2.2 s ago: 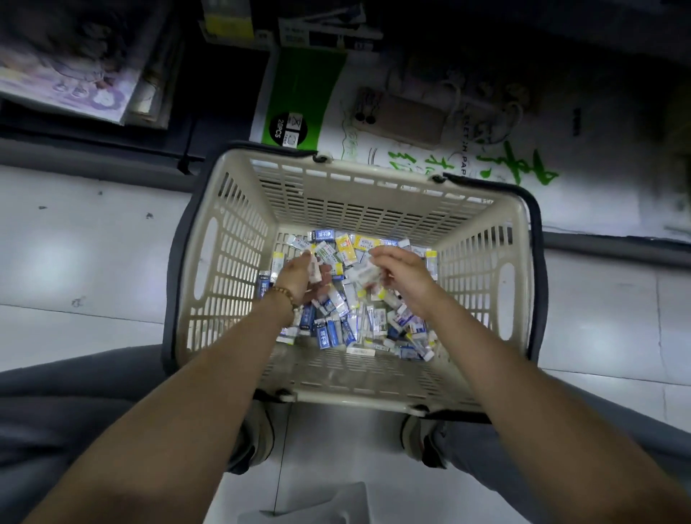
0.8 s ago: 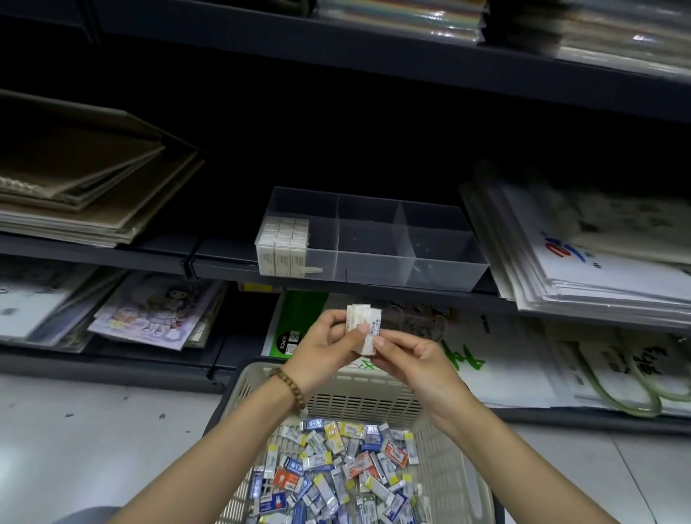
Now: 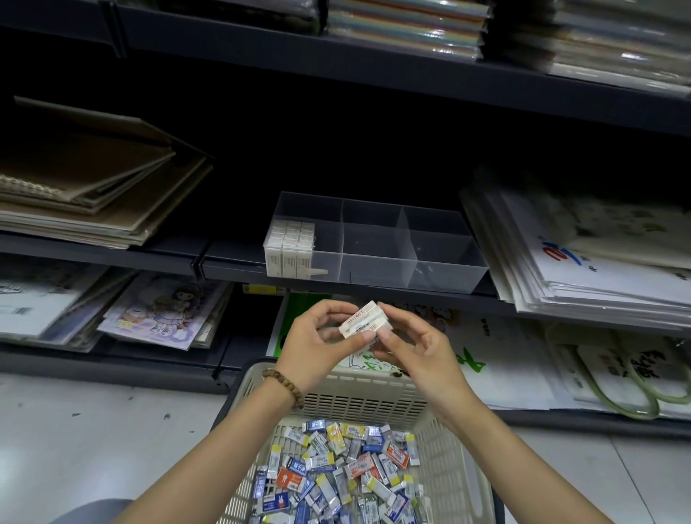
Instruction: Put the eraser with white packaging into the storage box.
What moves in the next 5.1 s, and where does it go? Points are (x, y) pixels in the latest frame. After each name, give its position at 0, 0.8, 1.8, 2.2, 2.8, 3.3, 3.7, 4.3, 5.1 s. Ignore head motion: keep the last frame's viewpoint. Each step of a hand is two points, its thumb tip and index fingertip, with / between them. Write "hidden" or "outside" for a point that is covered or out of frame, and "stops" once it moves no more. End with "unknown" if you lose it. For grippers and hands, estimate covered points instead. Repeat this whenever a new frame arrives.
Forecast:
bunch of white erasers: (364, 322) (371, 337) (347, 260) (333, 225) (327, 233) (325, 238) (327, 245) (327, 245) hidden
left hand: (373, 336)/(360, 309) (342, 312)/(345, 302) (346, 278)/(345, 246) (267, 229)/(259, 212) (279, 236)/(272, 221) (279, 239)/(273, 224) (285, 246)/(274, 227) (335, 457)/(323, 430) (357, 502)/(353, 518)
right hand: (376, 331)/(373, 303) (387, 333)/(376, 314) (357, 269)/(353, 253) (331, 223)/(344, 206) (320, 225)/(329, 230) (321, 227)/(329, 232) (330, 227)/(331, 222) (410, 473)/(412, 476) (413, 502)/(415, 475)

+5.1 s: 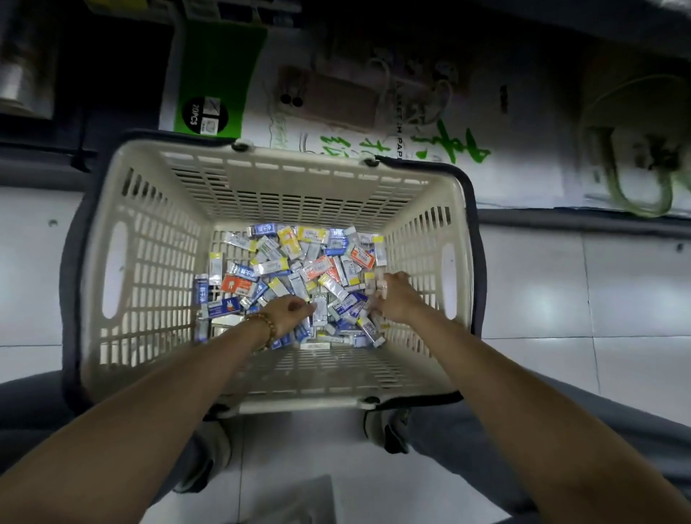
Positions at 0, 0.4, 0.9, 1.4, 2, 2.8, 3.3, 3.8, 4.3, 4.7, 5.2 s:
bunch of white erasers: hidden hidden hidden hidden (297, 300) (258, 298) (266, 269) (273, 267) (221, 261) (227, 258) (229, 259)
left hand: (314, 305)/(310, 317) (313, 301)/(309, 314) (342, 335)/(339, 340) (343, 347)/(341, 343) (301, 306)/(293, 310) (264, 293)/(267, 293) (273, 272)/(269, 273) (271, 253)/(276, 268) (234, 244)/(242, 257) (237, 242)/(233, 254) (239, 242)/(228, 255)
right hand: (375, 301)/(380, 276) (371, 338)/(377, 326) (371, 304)/(365, 308) (368, 306)/(366, 309) (329, 333)/(329, 344) (308, 348)/(306, 344) (321, 280)/(314, 273) (297, 262)/(291, 264) (282, 297)/(291, 280) (297, 283)/(302, 270) (307, 263)/(310, 241)

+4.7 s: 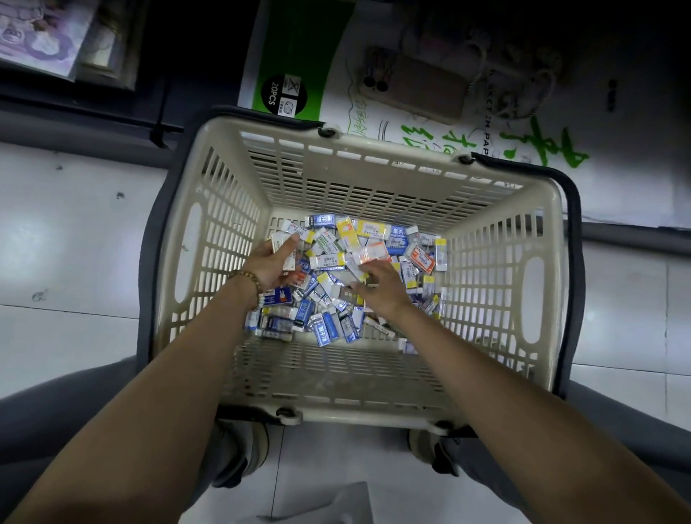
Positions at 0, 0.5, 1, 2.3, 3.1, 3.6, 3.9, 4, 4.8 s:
bunch of white erasers: (284, 248) (286, 250) (278, 243) (289, 258) (305, 264) (302, 270) (295, 272) (296, 271) (313, 267)
left hand: (297, 234)/(289, 244) (299, 234)/(283, 245) (294, 225)/(294, 242) (306, 240)/(299, 255) (321, 248)/(309, 258) (318, 253)/(304, 266) (312, 256)/(308, 270) (312, 254)/(308, 268) (327, 264)/(323, 270)
right hand: (352, 282)/(356, 267) (364, 262)/(369, 239) (337, 255)/(351, 229) (418, 269)/(414, 256) (413, 290)/(409, 280) (362, 328)/(374, 303) (379, 281)/(371, 282) (398, 263)/(384, 266) (383, 325)/(385, 313)

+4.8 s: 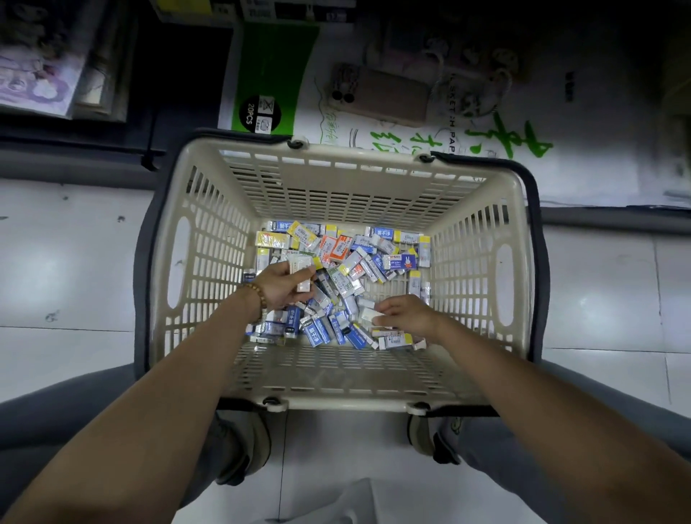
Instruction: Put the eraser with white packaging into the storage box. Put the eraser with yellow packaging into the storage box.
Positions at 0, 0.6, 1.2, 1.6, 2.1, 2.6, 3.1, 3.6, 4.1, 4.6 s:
bunch of white erasers: (300, 271) (315, 88) (401, 87) (408, 85) (413, 34) outside outside outside outside outside
left hand: (314, 267)/(311, 274) (330, 69)/(343, 88) (460, 116)/(445, 77) (432, 93)/(449, 67) (453, 69)/outside outside unknown
right hand: (372, 322)/(374, 311) (486, 102)/(478, 74) (480, 14)/outside (464, 33)/outside outside outside unknown

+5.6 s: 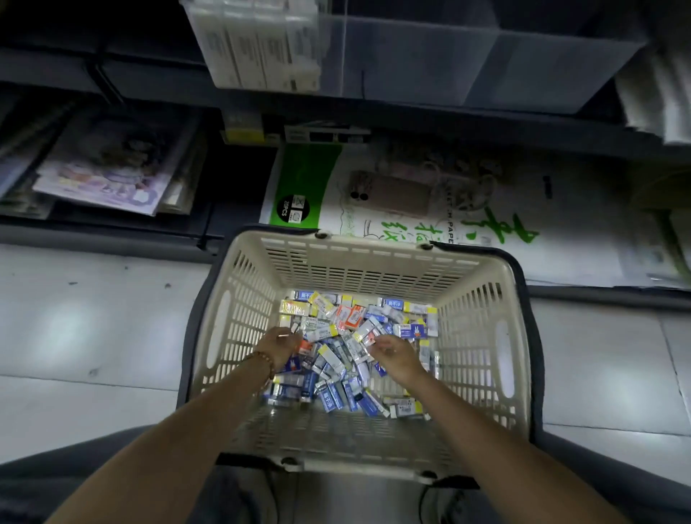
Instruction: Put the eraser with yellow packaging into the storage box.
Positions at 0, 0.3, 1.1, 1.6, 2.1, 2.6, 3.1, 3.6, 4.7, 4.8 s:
wide yellow-wrapped eraser: (295, 308) (295, 308) (297, 301) (303, 306) (333, 335) (346, 335) (336, 344) (319, 340) stops
bunch of yellow-and-white erasers: hidden hidden hidden hidden hidden hidden hidden hidden (320, 321) (305, 321)
left hand: (299, 338)/(292, 339) (305, 315)/(301, 303) (296, 310)/(291, 310) (296, 307)/(295, 306) (328, 323)/(330, 329) (343, 318)/(346, 324) (349, 327)/(353, 338) (325, 329)/(326, 333) (321, 305)/(334, 313) (305, 305)/(319, 313)
right hand: (366, 350)/(373, 342) (351, 322)/(360, 310) (326, 312)/(336, 307) (370, 300)/(372, 295) (389, 317)/(384, 312) (387, 320)/(379, 315) (406, 315)/(400, 314) (392, 329)/(401, 311) (354, 318)/(354, 311) (355, 312)/(361, 299)

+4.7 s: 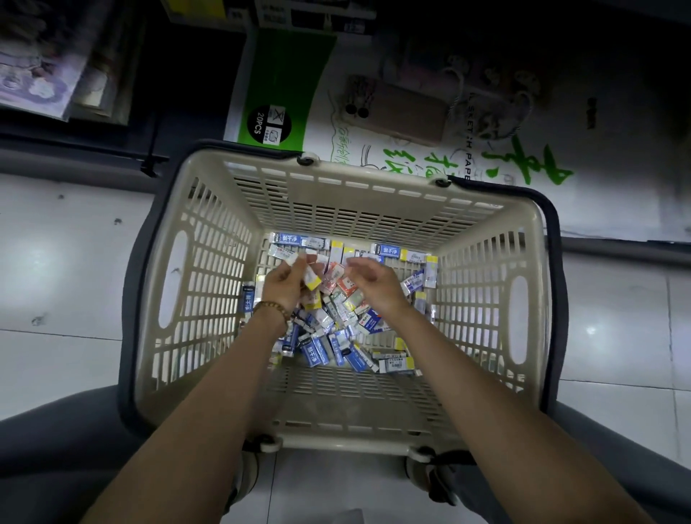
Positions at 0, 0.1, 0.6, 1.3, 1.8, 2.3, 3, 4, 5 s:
bunch of yellow-and-white erasers: (304, 272) (287, 272) (277, 268) (302, 263) (285, 264) (286, 260) (326, 190) (403, 56) (517, 26)
left hand: (306, 253)/(321, 262) (286, 252)/(303, 262) (278, 252)/(292, 258) (315, 258)/(312, 265) (298, 259)/(296, 262) (301, 258)/(303, 254) (348, 182)/(334, 181) outside/(461, 13) (503, 136)/outside
right hand: (344, 269)/(344, 261) (345, 262)/(353, 247) (325, 275)/(332, 245) (327, 253)/(322, 254) (337, 295)/(341, 277) (337, 296)/(342, 284) (429, 226)/(418, 214) (432, 90)/(478, 96) outside

